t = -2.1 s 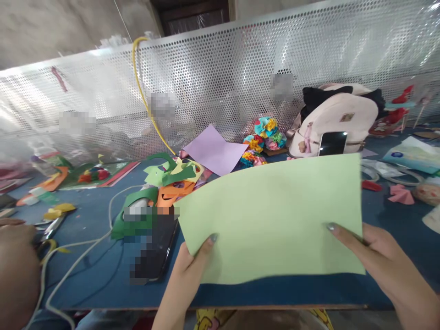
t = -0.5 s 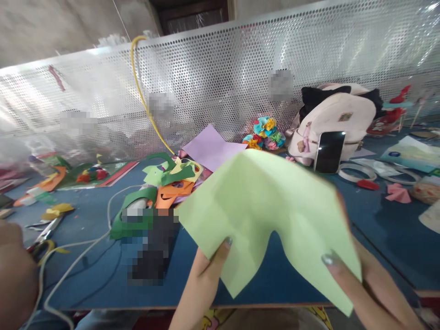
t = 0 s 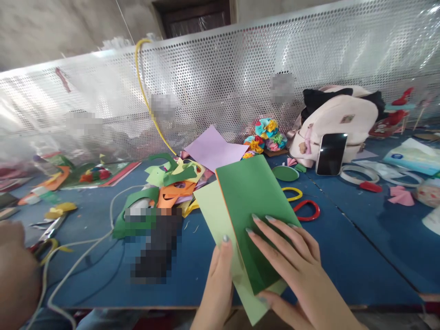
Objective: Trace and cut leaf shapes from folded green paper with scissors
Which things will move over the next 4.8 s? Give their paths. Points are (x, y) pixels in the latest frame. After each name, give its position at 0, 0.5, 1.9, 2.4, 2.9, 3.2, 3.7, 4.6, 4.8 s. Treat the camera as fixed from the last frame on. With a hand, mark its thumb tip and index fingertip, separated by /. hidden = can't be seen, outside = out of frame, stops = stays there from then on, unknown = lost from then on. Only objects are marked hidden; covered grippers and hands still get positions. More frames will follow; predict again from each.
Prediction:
light green paper sheet (stacked on an orange one): (223, 234) (275, 206) (300, 228) (262, 186) (242, 165) (233, 155) stops
dark green paper sheet: (256, 215) hidden (196, 234) (214, 236) (244, 249) (245, 252) (242, 247) (286, 212) (262, 231)
left hand: (232, 232)/(239, 226) (212, 231)/(218, 230) (198, 229)/(204, 223) (186, 233)/(188, 223) (193, 246)/(191, 233) (188, 247)/(188, 239) (181, 244)/(179, 234) (233, 230)/(229, 218) (241, 233)/(240, 220)
right hand: (257, 281)/(248, 235) (319, 244)/(319, 208) (367, 208)/(364, 203) unknown

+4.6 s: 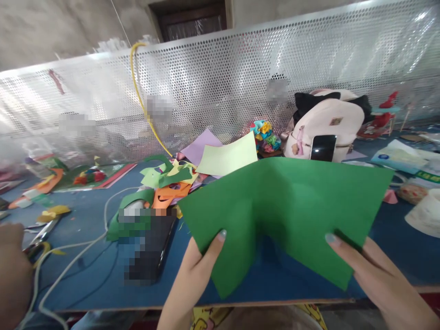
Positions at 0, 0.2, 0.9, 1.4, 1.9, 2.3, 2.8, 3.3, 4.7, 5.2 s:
dark green paper sheet: (275, 211) (252, 229) (248, 225) (256, 231) (257, 231) (255, 228) (255, 233) (255, 232) (248, 239) (258, 253)
left hand: (223, 229)/(221, 218) (231, 231)/(232, 220) (228, 230)/(228, 235) (237, 229)/(235, 234) (240, 231)/(237, 234) (240, 233)/(239, 242) (249, 245)/(243, 237) (244, 245)/(236, 235) (225, 232)/(223, 225) (232, 233)/(230, 229)
right hand: (318, 235)/(313, 213) (267, 247)/(261, 211) (285, 233)/(287, 195) (275, 223)/(272, 209) (269, 228)/(269, 210) (268, 233)/(265, 213) (264, 241)/(265, 225) (263, 240)/(264, 226) (282, 229)/(283, 242) (289, 222)/(286, 238)

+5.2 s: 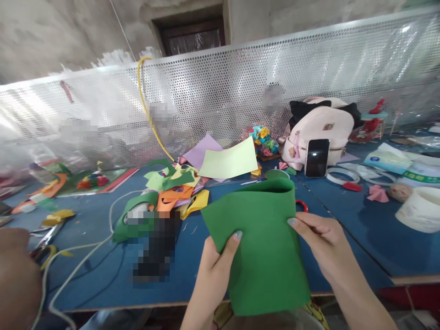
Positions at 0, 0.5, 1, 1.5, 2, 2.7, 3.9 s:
dark green paper sheet: (260, 246) (274, 253) (275, 260) (248, 238) (227, 228) (255, 249) (257, 232)
left hand: (236, 228)/(233, 226) (245, 231)/(242, 228) (247, 239)/(246, 240) (223, 225)/(216, 213) (208, 220)/(200, 213) (227, 224)/(224, 223) (232, 239)/(218, 212)
right hand: (287, 217)/(285, 232) (292, 204)/(297, 221) (295, 189)/(287, 191) (274, 215)/(283, 236) (271, 230)/(272, 244) (300, 240)/(276, 240) (282, 235)/(287, 242)

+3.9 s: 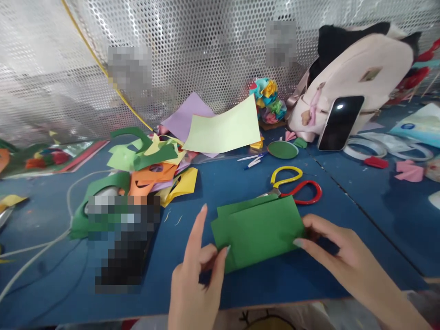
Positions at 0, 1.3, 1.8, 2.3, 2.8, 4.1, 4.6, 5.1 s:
dark green paper sheet: (259, 232) (250, 221) (258, 224) (265, 227) (270, 234) (265, 245) (263, 241) (262, 232)
right hand: (293, 235)/(299, 241) (295, 224)/(272, 196) unknown

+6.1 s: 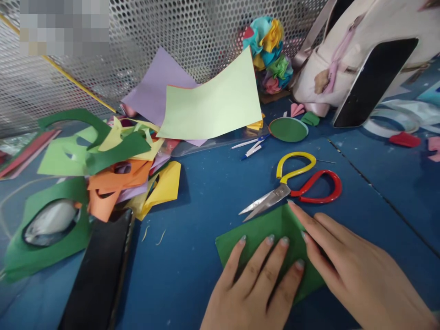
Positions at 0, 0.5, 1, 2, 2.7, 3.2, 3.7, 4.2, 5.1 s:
dark green paper sheet: (269, 252) (273, 266) (281, 284) (317, 281) (305, 281) (318, 313) (258, 302) (244, 282) (235, 280)
scissors with red and yellow handles: (290, 188) (290, 188) (290, 188) (290, 188) (290, 188) (293, 192) (329, 188) (339, 202) (339, 202)
white and blue drawing compass: (252, 146) (252, 146) (252, 146) (252, 146) (252, 146) (252, 146) (252, 146) (252, 146) (267, 178)
left hand: (295, 300)/(301, 266) outside/(308, 297) outside/(287, 311) outside/(329, 277) outside/(328, 281) (324, 322)/(323, 286) (216, 314)/(247, 287) (257, 308)/(260, 266) outside/(284, 301)
right hand: (309, 236)/(290, 207) (310, 237)/(294, 206) (317, 238)/(299, 208) (355, 246)/(321, 231) (337, 250)/(303, 223) (363, 230)/(315, 206) (402, 209)/(346, 185) (278, 146)/(258, 140) (292, 145)/(283, 146)

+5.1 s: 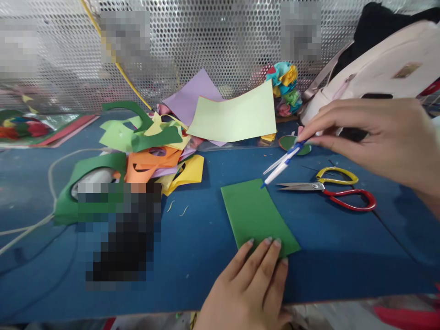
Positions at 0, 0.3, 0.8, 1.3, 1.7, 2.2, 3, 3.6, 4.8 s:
dark green paper sheet: (258, 220) (258, 220) (258, 220) (260, 221) (254, 257) (259, 240) (256, 243) (251, 241) (251, 241)
white and blue drawing compass: (283, 163) (256, 191) (253, 192) (287, 158) (293, 160) (290, 163) stops
left hand: (288, 300)/(285, 262) (287, 300)/(289, 260) (300, 317)/(272, 238) (250, 254)/(262, 233) (192, 240)/(195, 257) (219, 239)/(224, 214) (228, 270)/(235, 242) (215, 282)/(217, 286) (223, 281)/(232, 261)
right hand: (305, 137)/(298, 139) (273, 171)/(269, 177) (269, 177)/(264, 180) (295, 131)/(296, 138) (285, 137)/(280, 140) (258, 204)/(240, 200) (291, 245)/(240, 245) (267, 270)/(236, 248) (275, 256)/(241, 256)

